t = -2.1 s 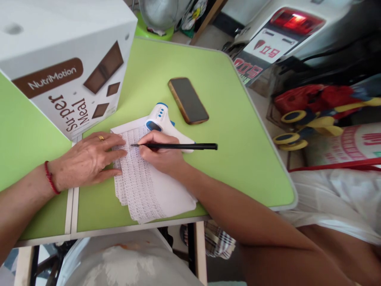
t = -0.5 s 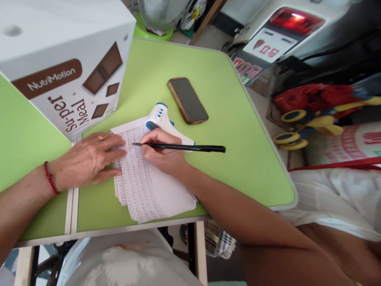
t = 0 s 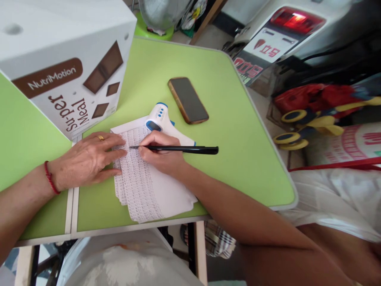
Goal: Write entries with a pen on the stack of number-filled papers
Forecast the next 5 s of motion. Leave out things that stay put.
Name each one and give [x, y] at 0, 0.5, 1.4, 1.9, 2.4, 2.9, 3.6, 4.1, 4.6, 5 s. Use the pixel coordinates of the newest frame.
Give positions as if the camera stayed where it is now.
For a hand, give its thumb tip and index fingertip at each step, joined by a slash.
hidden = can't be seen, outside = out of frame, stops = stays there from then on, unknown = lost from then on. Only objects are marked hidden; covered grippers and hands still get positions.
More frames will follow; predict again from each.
black pen: [175, 149] [173, 150] [175, 150] [175, 149] [177, 149] [177, 148] [178, 147] [149, 161] [148, 158] hidden
white NutriMotion Super Meal box: [67, 70] [67, 70] [67, 70] [67, 70] [67, 70] [67, 70] [67, 70] [67, 70] [73, 71] [96, 91]
white and blue infrared thermometer: [167, 126] [167, 126] [167, 126] [167, 126] [167, 126] [167, 126] [167, 126] [167, 126] [162, 118] [155, 164]
left hand: [122, 169]/[126, 155] [122, 169]/[126, 155] [122, 168]/[126, 155] [122, 169]/[126, 155] [122, 169]/[126, 155] [122, 169]/[126, 155] [121, 169]/[124, 155] [85, 133]/[97, 107] [83, 114]/[50, 71] [95, 123]/[78, 100]
right hand: [140, 148]/[143, 153] [140, 149]/[142, 153] [141, 149]/[144, 153] [142, 148]/[144, 152] [142, 148]/[145, 152] [143, 148]/[146, 152] [143, 143]/[142, 144] [150, 142]/[136, 138] [158, 132]/[159, 123] [137, 179]/[141, 167]

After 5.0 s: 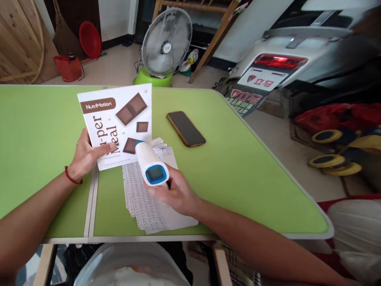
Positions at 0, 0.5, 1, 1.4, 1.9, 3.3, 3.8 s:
left hand: [115, 146]/[105, 132] [124, 150]/[118, 139] [124, 151]/[118, 138] [124, 151]/[117, 136] stops
right hand: [145, 187]/[148, 179] [139, 185]/[141, 182] [140, 185]/[143, 185] [139, 185]/[143, 185] [139, 185]/[143, 187] stops

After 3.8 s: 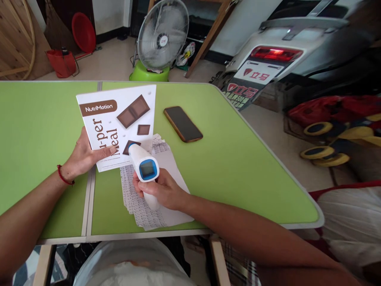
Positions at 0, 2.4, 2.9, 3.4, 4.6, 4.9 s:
black pen: hidden [167, 162] [167, 162] [165, 164] [180, 158] [173, 164]
white NutriMotion Super Meal box: [117, 126] [81, 109] stops
white and blue infrared thermometer: [145, 167] [162, 145] [163, 143] [166, 148] stops
right hand: [135, 185]/[140, 186] [158, 153]/[164, 151] [163, 152]/[166, 143] [161, 158]/[161, 159] [150, 156]/[151, 156] [147, 159]/[146, 159]

